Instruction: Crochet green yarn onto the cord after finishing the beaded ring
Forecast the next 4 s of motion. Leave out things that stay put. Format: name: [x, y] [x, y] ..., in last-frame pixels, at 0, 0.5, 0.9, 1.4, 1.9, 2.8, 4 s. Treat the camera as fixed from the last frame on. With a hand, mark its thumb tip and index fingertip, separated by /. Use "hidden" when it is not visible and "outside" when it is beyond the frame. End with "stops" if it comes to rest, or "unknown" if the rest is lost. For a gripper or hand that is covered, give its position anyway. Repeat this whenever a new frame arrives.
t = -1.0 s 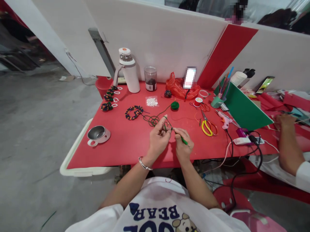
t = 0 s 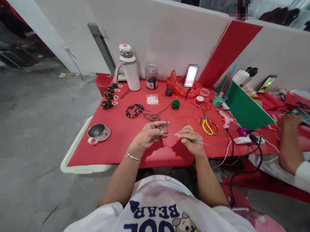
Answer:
green-handled crochet hook: [190, 140] [184, 133] [184, 134] [184, 134] [183, 136] [183, 136] [187, 140]
left hand: [165, 135]/[169, 124] [175, 132]/[171, 119] [174, 133]/[171, 120] [168, 134]/[171, 122] [174, 134]/[172, 122] [173, 132]/[170, 122] [170, 133]/[169, 122]
right hand: [181, 141]/[177, 137] [181, 131]/[176, 128] [182, 132]/[176, 129] [181, 133]/[175, 130] [180, 134]/[174, 131] [178, 135]/[174, 131] [175, 141]/[174, 136]

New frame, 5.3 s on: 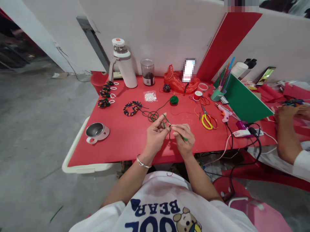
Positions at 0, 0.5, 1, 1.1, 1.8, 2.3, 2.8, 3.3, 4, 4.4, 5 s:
green-handled crochet hook: [183, 137] [188, 139] [189, 134] [185, 134] [190, 127] [172, 117] [172, 111] [173, 111] [174, 111] [174, 111] [177, 109]
green yarn strand with crochet stitches: [169, 126] [167, 128] [167, 132] [169, 131] [163, 122] [161, 112] [163, 109] stops
left hand: [173, 128]/[167, 114] [169, 132]/[169, 119] [168, 133]/[171, 123] [171, 132]/[172, 120] [167, 123]/[158, 106] [163, 108]/[154, 95] [165, 105]/[153, 95] [165, 107]/[155, 99] [158, 102]/[143, 94] [157, 102]/[149, 96] [163, 106]/[157, 101]
right hand: [173, 135]/[170, 130] [174, 139]/[174, 133] [182, 134]/[177, 134] [180, 133]/[174, 132] [184, 121]/[178, 128] [161, 118]/[162, 121] [164, 111]/[164, 115] [164, 110]/[163, 115] [165, 110]/[163, 114] [165, 110]/[163, 114] [175, 104]/[168, 109]

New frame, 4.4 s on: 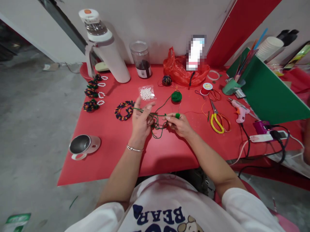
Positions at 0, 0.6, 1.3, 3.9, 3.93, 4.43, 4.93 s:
green-handled crochet hook: [177, 116] [181, 113] [179, 115] [187, 113] [187, 112] [174, 126] [179, 123]
green yarn strand with crochet stitches: [160, 115] [160, 113] [160, 113] [175, 111] [176, 113] [158, 118] [165, 111]
left hand: [155, 107]/[144, 96] [162, 111]/[155, 101] [162, 110]/[154, 101] [165, 111]/[162, 101] [165, 111]/[162, 101] [138, 106]/[146, 99] [170, 115]/[167, 106]
right hand: [165, 116]/[163, 119] [178, 107]/[170, 113] [178, 112]/[168, 112] [184, 108]/[174, 106] [185, 107]/[175, 106] [167, 124]/[161, 116] [173, 120]/[167, 111]

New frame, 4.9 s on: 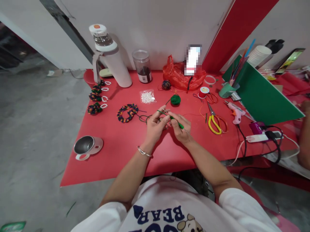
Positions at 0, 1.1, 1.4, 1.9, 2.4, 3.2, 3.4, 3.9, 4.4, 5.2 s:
green-handled crochet hook: [178, 123] [174, 124] [174, 124] [176, 121] [170, 125] [177, 120] [177, 119] [193, 123] [211, 120] [184, 119]
green yarn strand with crochet stitches: [164, 113] [161, 113] [160, 113] [161, 114] [159, 115] [161, 119] [160, 118] [167, 118] [171, 118] [167, 98]
left hand: [169, 116]/[166, 108] [164, 115]/[160, 109] [163, 114]/[159, 109] [164, 117]/[161, 111] [162, 115]/[159, 109] [162, 119]/[162, 112] [162, 119]/[161, 111] [169, 122]/[173, 108] [169, 122]/[180, 110] [168, 99]/[166, 77]
right hand: [172, 120]/[167, 113] [167, 122]/[163, 113] [167, 122]/[162, 115] [170, 119]/[164, 116] [163, 123]/[159, 118] [171, 120]/[167, 116] [172, 121]/[167, 117] [184, 125]/[179, 120] [193, 125]/[185, 120] [174, 111]/[172, 103]

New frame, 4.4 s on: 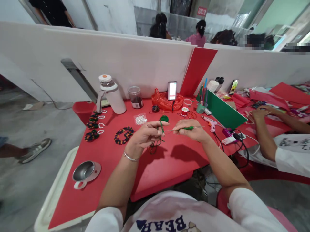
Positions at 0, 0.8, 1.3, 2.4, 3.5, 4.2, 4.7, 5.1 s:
green-handled crochet hook: [187, 128] [172, 131] [173, 132] [184, 132] [181, 133] [183, 134] [182, 132] [175, 131]
green yarn strand with crochet stitches: [163, 131] [159, 118] [157, 124] [158, 130] [156, 128] [156, 129] [155, 128] [160, 123]
left hand: [163, 134]/[168, 125] [160, 119]/[157, 106] [159, 126]/[161, 114] [158, 132]/[165, 124] [156, 131]/[164, 119] [153, 132]/[162, 122] [153, 130]/[162, 122] [163, 125]/[165, 112]
right hand: [178, 133]/[173, 131] [165, 126]/[163, 121] [169, 132]/[165, 125] [176, 135]/[171, 131] [170, 134]/[167, 130] [172, 136]/[167, 133] [174, 133]/[170, 129] [169, 128]/[166, 123]

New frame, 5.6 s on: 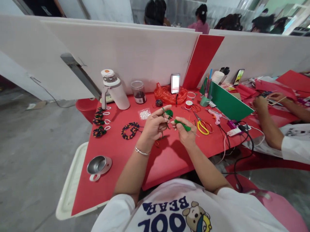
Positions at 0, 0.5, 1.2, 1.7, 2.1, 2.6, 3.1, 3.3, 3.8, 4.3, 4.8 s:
green-handled crochet hook: [183, 125] [191, 125] [186, 124] [181, 126] [188, 127] [193, 127] [199, 123] [194, 124] [187, 123] stops
green yarn strand with crochet stitches: [167, 120] [165, 123] [170, 121] [171, 116] [166, 122] [165, 124] [156, 124] [161, 123] [162, 118] [164, 116] [165, 116]
left hand: [169, 121]/[172, 105] [162, 125]/[174, 115] [172, 124]/[177, 110] [172, 118]/[169, 100] [165, 125]/[174, 111] [161, 127]/[172, 118] [157, 122]/[168, 114] [160, 123]/[169, 116] [162, 122]/[167, 116] [168, 117]/[167, 118] [169, 117]/[169, 119]
right hand: [177, 124]/[173, 119] [181, 127]/[178, 125] [183, 123]/[176, 121] [174, 121]/[172, 117] [179, 126]/[177, 122] [182, 129]/[179, 126] [190, 123]/[187, 121] [186, 125]/[184, 122] [179, 123]/[176, 120] stops

